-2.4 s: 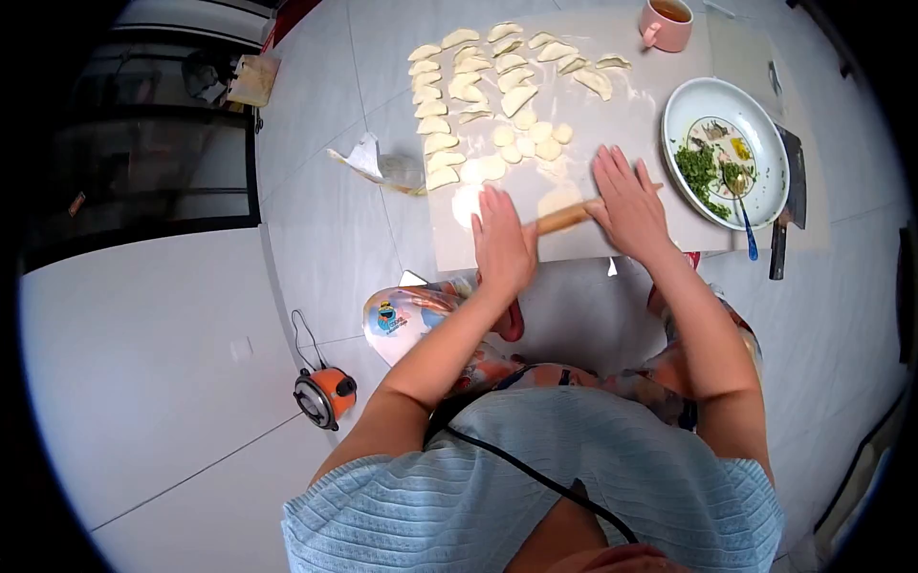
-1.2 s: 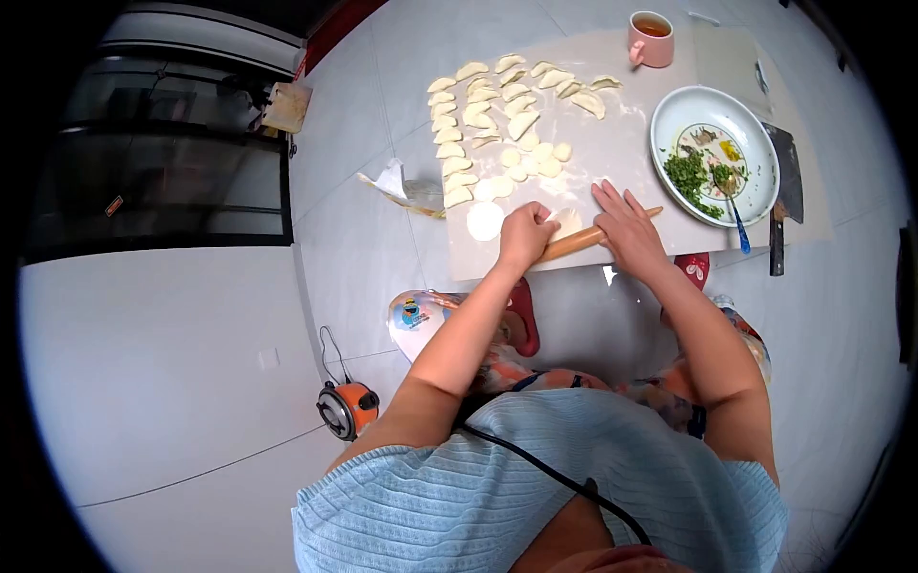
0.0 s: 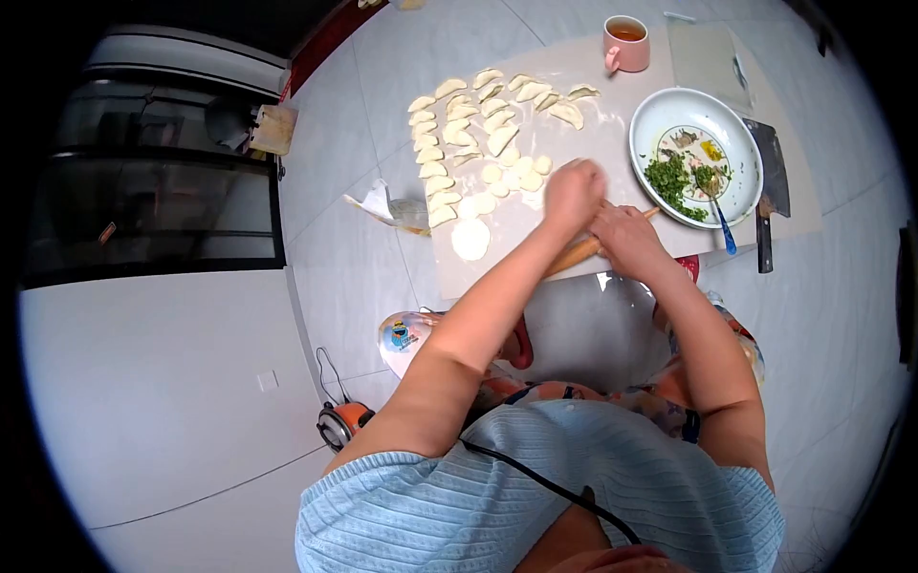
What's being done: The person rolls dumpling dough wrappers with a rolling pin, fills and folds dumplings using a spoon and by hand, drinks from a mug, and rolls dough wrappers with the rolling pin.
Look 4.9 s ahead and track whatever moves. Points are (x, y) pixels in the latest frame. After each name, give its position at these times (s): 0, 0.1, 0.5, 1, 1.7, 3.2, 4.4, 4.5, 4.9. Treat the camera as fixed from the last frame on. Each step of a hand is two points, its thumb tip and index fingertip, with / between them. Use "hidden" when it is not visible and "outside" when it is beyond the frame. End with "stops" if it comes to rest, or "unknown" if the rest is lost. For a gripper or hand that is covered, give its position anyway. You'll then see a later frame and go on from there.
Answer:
wooden rolling pin: (581, 252) (586, 253) (576, 254) (576, 253) (579, 253) (561, 222) (549, 211) (560, 221) (528, 223)
dumpling dough piece: (542, 165) (542, 165) (543, 165) (543, 212) hidden (556, 225) stops
left hand: (599, 177)/(596, 178) (629, 170)/(632, 166) (529, 165)/(524, 155) (536, 215)/(542, 200) (583, 186)/(563, 144) (530, 202)/(504, 175) (512, 185)/(479, 164) (530, 215)/(499, 189) (482, 224)/(448, 209)
right hand: (607, 248)/(597, 232) (606, 253)/(597, 235) (604, 249)/(596, 235) (602, 252)/(595, 235) (604, 249)/(595, 233) (582, 223)/(581, 186) (573, 185)/(582, 147) (585, 198)/(593, 160) (541, 175)/(546, 140)

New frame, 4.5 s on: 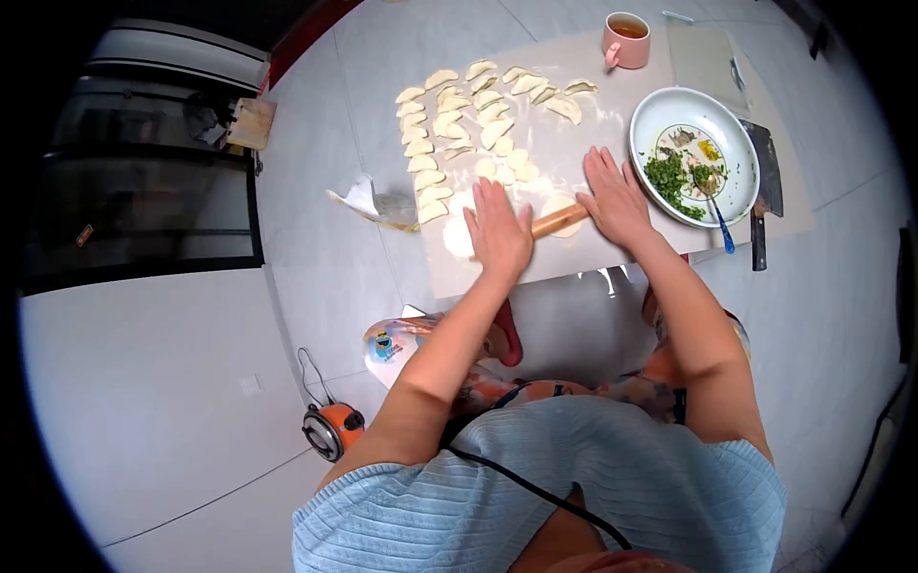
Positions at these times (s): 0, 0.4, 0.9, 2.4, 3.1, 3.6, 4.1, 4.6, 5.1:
wooden rolling pin: (559, 219) (525, 220) (523, 244) (560, 244) (584, 174) stops
blue-handled metal spoon: (719, 213) (719, 213) (719, 213) (719, 213) (719, 213) (698, 186) (719, 199) (715, 196) (699, 205)
dumpling dough piece: (561, 212) (561, 212) (561, 212) (552, 226) (503, 169) (558, 190) (600, 205) (608, 202) (623, 211)
left hand: (525, 212)/(494, 184) (475, 221)/(439, 205) (484, 261)/(450, 241) (544, 218)/(534, 208) (493, 155)/(502, 148) (537, 167)/(556, 167) (581, 181)/(596, 183) (589, 178)/(602, 182) (602, 188)/(615, 193)
right hand: (583, 195)/(592, 157) (538, 171)/(543, 135) (547, 202)/(547, 162) (601, 230)/(589, 219) (623, 216)/(632, 208) (681, 192)/(693, 195) (732, 216)/(730, 210) (738, 216)/(730, 196) (724, 228)/(716, 214)

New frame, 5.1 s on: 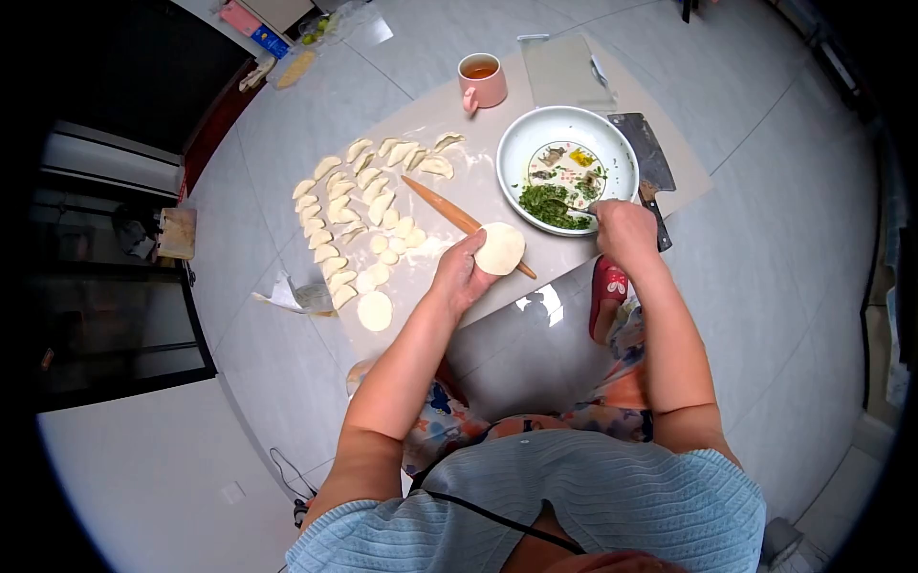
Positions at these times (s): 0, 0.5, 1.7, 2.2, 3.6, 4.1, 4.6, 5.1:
blue-handled metal spoon: (585, 212) (586, 202) (621, 175) (620, 176) (593, 202) (581, 216) (572, 231) (554, 225)
dumpling dough piece: (499, 248) (520, 230) (527, 197) (516, 221) (478, 241) (486, 243) (493, 248) (503, 261)
left hand: (480, 231)/(497, 231) (503, 211)/(523, 211) (514, 170)/(541, 176) (491, 190)/(525, 196) (454, 221)/(477, 222) (462, 222)/(489, 224) (471, 223)/(498, 225) (481, 238)/(507, 239)
right hand: (607, 226)/(596, 216) (603, 214)/(603, 216) (638, 189)/(631, 188) (636, 191)/(631, 187) (607, 210)/(599, 214) (598, 228)/(593, 227) (597, 257)/(581, 231) (571, 228)/(581, 221)

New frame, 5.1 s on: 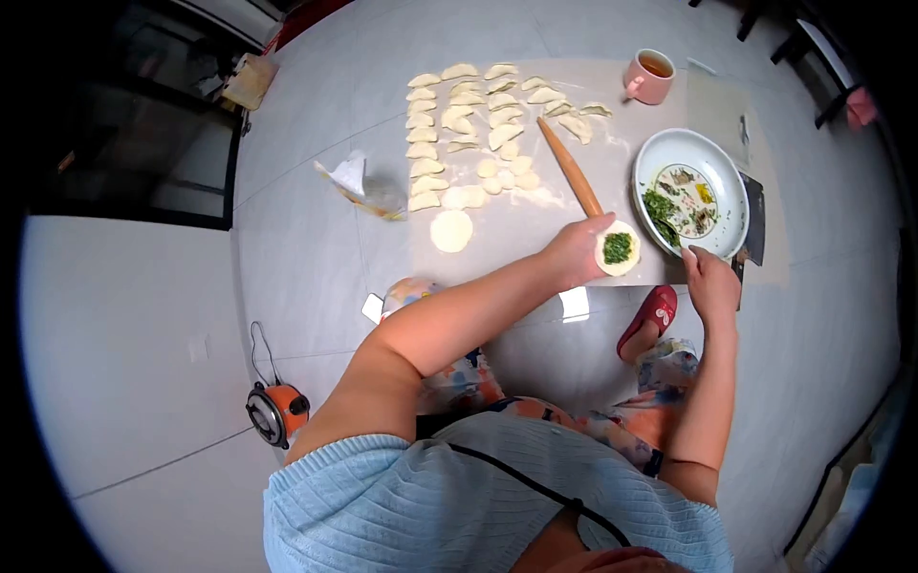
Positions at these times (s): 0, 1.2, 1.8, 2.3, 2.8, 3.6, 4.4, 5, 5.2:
blue-handled metal spoon: (678, 241) (701, 253) stops
dumpling dough piece: (617, 248) (629, 238) (648, 218) (627, 219) (610, 231) (623, 231) (626, 220) (629, 224) (631, 233)
left hand: (609, 215)/(629, 230) (618, 207)/(640, 218) (617, 231)/(633, 209) (611, 232)/(615, 221) (609, 231)/(609, 221) (617, 227)/(632, 213) (603, 208)/(610, 203) (622, 220)/(625, 217) (618, 230)/(622, 229)
right hand: (687, 251)/(692, 250) (724, 236)/(711, 226) (688, 207)/(642, 183) (655, 195)/(615, 183) (598, 246)/(586, 219) (605, 247)/(597, 233) (612, 227)/(609, 218) (614, 235)/(606, 219) (612, 241)/(602, 226)

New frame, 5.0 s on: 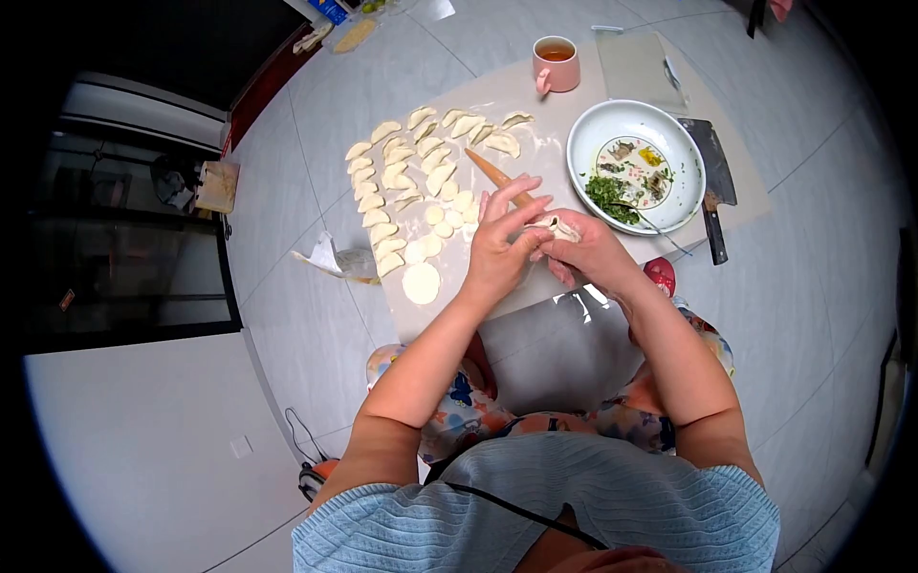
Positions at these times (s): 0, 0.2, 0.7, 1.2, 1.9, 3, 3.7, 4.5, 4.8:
dumpling dough piece: (555, 228) (562, 235) (554, 238) (558, 235) (547, 216) (538, 229) (545, 240) (534, 254) (537, 257)
left hand: (546, 227)/(548, 223) (547, 237)/(552, 234) (542, 226)/(551, 213) (543, 229)/(551, 213) (549, 227)/(548, 202) (552, 236)/(549, 207) stops
right hand: (543, 244)/(533, 231) (544, 250)/(533, 239) (539, 254)/(531, 244) (543, 248)/(531, 234) (560, 224)/(555, 198) (557, 227)/(550, 207) (538, 233)/(525, 218) (527, 251)/(525, 250) (530, 253)/(525, 246)

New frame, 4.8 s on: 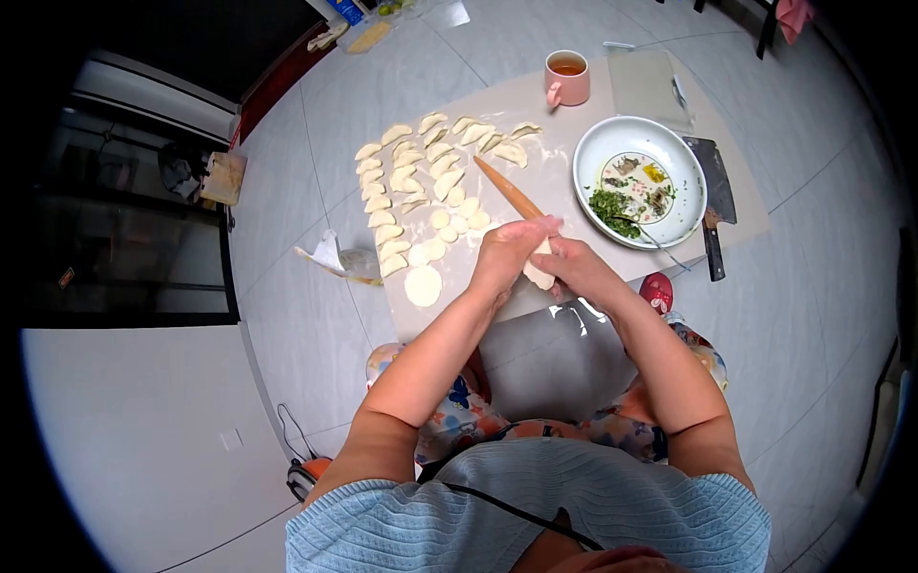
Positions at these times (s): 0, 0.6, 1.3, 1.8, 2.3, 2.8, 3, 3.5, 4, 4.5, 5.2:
blue-handled metal spoon: (648, 238) (648, 238) (656, 226) (651, 230) (647, 224) (654, 202) (637, 205) (643, 228) (650, 209) (635, 224) (641, 228)
round dough wrapper: (423, 285) (423, 285) (427, 290) (426, 299) (471, 250) (560, 240) (549, 233) (542, 241) (596, 226) (600, 225) (571, 223)
dumpling dough piece: (539, 265) (542, 160) (551, 168) stops
left hand: (540, 225)/(548, 221) (549, 168)/(543, 158) (416, 252)/(415, 251) (416, 282)/(420, 282) (450, 224)/(466, 217) (544, 222)/(556, 223) (534, 216)/(540, 215) (526, 224)/(534, 223) (578, 216)/(593, 210) (577, 189)/(602, 198) (556, 192)/(582, 202)
right hand: (533, 260)/(528, 254) (569, 233)/(567, 204) (660, 229)/(669, 222) (678, 245)/(674, 230) (669, 236)/(666, 232) (672, 224)/(670, 216) (655, 220)/(652, 214) (667, 243)/(660, 236) (673, 222)/(666, 226) (655, 235)/(646, 229) (660, 237)/(652, 229)

